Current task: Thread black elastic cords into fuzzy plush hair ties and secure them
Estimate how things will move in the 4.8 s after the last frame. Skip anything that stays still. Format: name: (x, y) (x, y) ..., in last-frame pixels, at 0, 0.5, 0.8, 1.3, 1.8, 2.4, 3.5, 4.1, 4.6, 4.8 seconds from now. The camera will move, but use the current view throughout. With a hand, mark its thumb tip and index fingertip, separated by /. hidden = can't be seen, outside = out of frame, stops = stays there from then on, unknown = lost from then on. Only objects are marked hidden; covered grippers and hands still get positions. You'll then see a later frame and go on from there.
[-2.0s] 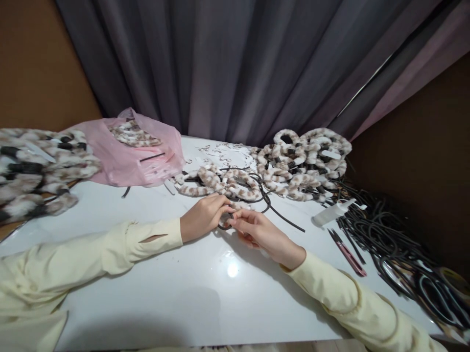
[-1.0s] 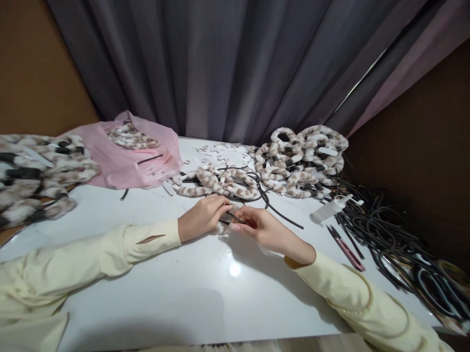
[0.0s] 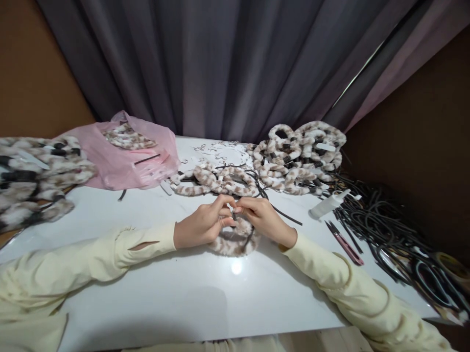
white and brown plush hair tie: (232, 239) (229, 238) (228, 240) (231, 241) (227, 236) (236, 222) (231, 222) (226, 227) (220, 227) (217, 227)
black elastic cord: (242, 221) (237, 206) (232, 209) (234, 206) (235, 213) (233, 214) (234, 215) (236, 214) (228, 209) (227, 209)
left hand: (231, 218)/(236, 212) (230, 210)/(225, 218) (229, 209)/(224, 217) (222, 218)/(229, 227) (231, 221)/(234, 222) (229, 221)/(234, 220) (232, 221)/(230, 223) (241, 206)/(227, 216) (232, 196)/(220, 211) (233, 192)/(220, 208)
right hand: (237, 208)/(235, 217) (236, 214)/(238, 203) (229, 221)/(234, 221) (227, 225)/(229, 227) (231, 221)/(240, 231) (235, 220)/(232, 219) (239, 216)/(235, 220) (239, 213)/(237, 212) (230, 217)/(228, 212) (223, 221)/(223, 222)

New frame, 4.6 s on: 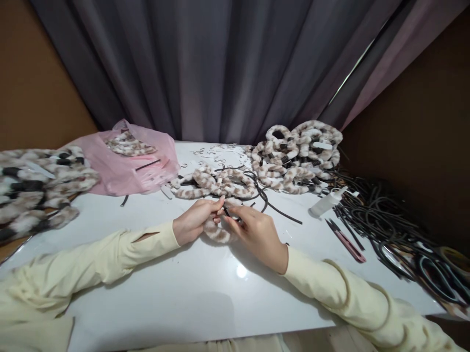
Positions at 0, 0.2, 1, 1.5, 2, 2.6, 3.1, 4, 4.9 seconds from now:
white and brown plush hair tie: (219, 229) (216, 228) (230, 233) (230, 241) (230, 236) (221, 218) (222, 216) (226, 231) (229, 230)
black elastic cord: (226, 210) (226, 211) (232, 212) (233, 211) (237, 205) (222, 203) (228, 203) (230, 216) (231, 213)
left hand: (230, 198)/(219, 212) (230, 194)/(219, 209) (231, 204)/(227, 214) (234, 205)/(228, 217) (237, 204)/(228, 215) (228, 188)/(220, 196) (232, 192)/(227, 201) (231, 208)/(228, 218) (232, 207)/(227, 216)
right hand: (228, 218)/(227, 214) (222, 222)/(222, 224) (243, 216)/(235, 215) (241, 202)/(240, 208) (242, 198)/(238, 194) (239, 221)/(225, 207) (230, 216)/(233, 223) (224, 222)/(239, 245) (244, 216)/(239, 223)

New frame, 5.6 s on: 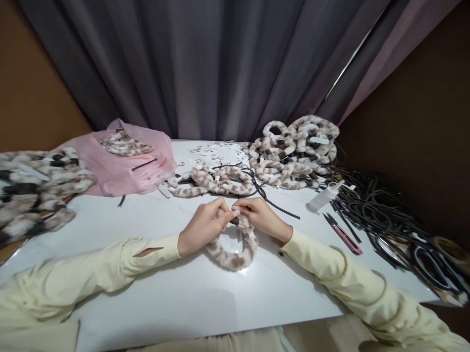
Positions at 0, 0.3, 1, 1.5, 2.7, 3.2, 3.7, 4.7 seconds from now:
white and brown plush hair tie: (231, 243) (225, 223) (223, 216) (225, 217) (222, 224) (225, 226) (229, 227) (224, 212)
black elastic cord: (235, 219) (228, 203) (226, 200) (227, 203) (227, 212) (230, 210) (233, 212) (230, 196)
left hand: (238, 210)/(227, 219) (230, 195)/(221, 203) (229, 198)/(223, 203) (231, 198)/(220, 204) (231, 201)/(222, 206) (230, 203)/(227, 208) (234, 206)/(224, 212) (227, 194)/(226, 197)
right hand: (234, 207)/(233, 216) (242, 204)/(232, 201) (232, 212)/(234, 221) (237, 209)/(238, 223) (224, 217)/(228, 231) (239, 214)/(234, 218) (244, 202)/(239, 210) (234, 210)/(233, 208)

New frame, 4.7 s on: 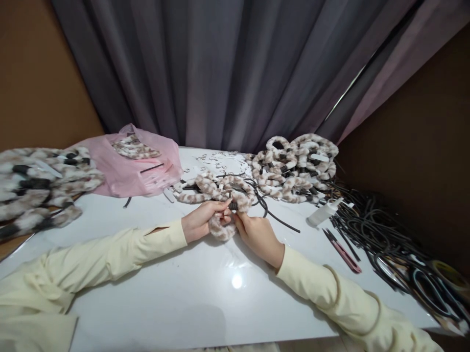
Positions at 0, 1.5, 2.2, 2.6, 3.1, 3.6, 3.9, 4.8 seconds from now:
white and brown plush hair tie: (226, 220) (232, 216) (231, 219) (234, 226) (233, 224) (234, 218) (236, 216) (231, 225)
black elastic cord: (233, 205) hidden (235, 223) (234, 224) (234, 224) (236, 218) (238, 219) (239, 224)
left hand: (231, 203)/(229, 206) (232, 220)/(227, 227) (236, 209)/(235, 218) (235, 209)/(236, 212) (235, 212)/(237, 214) (236, 212)/(239, 204) (234, 216)/(241, 209) (243, 222)/(244, 231)
right hand: (236, 219)/(235, 217) (230, 224)/(232, 239) (246, 223)/(237, 227) (243, 221)/(244, 232) (240, 221)/(245, 233) (237, 212)/(240, 218) (238, 214)/(236, 224) (244, 230)/(233, 219)

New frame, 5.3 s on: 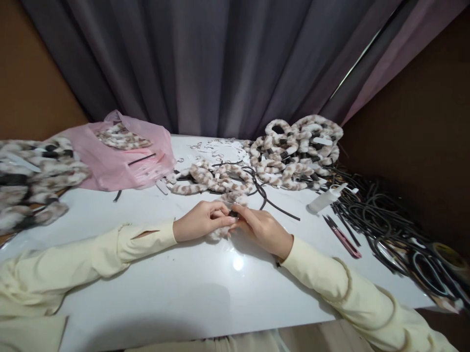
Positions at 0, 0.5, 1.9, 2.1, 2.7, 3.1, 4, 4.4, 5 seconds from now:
white and brown plush hair tie: (228, 218) (217, 213) (222, 222) (221, 224) (219, 224) (221, 224) (217, 225) stops
left hand: (237, 219)/(232, 224) (230, 227)/(223, 230) (235, 216)/(230, 221) (236, 216)/(228, 221) (232, 213)/(227, 221) (227, 214)/(226, 225) (234, 209)/(222, 220) (234, 201)/(232, 218) (234, 215)/(232, 223)
right hand: (236, 221)/(229, 208) (234, 234)/(230, 218) (234, 221)/(236, 215) (235, 221)/(233, 213) (236, 215)/(232, 212) (234, 218)/(234, 222) (241, 220)/(227, 216) (240, 211)/(236, 213) (234, 216)/(232, 206)

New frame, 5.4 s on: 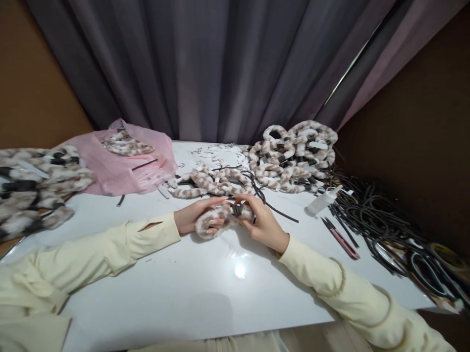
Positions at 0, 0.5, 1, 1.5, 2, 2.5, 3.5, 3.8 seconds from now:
white and brown plush hair tie: (219, 217) (217, 221) (222, 230) (223, 236) (224, 239) (223, 240) (223, 249) (224, 249)
black elastic cord: (237, 209) (232, 208) (234, 217) (231, 217) (250, 225) hidden hidden hidden
black elastic cord: (273, 208) (273, 208) (273, 208) (273, 208) (273, 208) (273, 208) (262, 219) (283, 200)
left hand: (228, 199)/(229, 211) (231, 209)/(229, 211) (233, 214)/(238, 210) (234, 212)/(238, 208) (233, 212)/(237, 207) (235, 213)/(240, 217) (237, 222)/(239, 226) (238, 224)/(237, 227)
right hand: (239, 216)/(234, 200) (242, 211)/(235, 209) (239, 222)/(236, 220) (234, 219)/(239, 215) (254, 224)/(260, 225) (450, 156)/(462, 173) (272, 211)/(266, 215) (297, 194)/(289, 195)

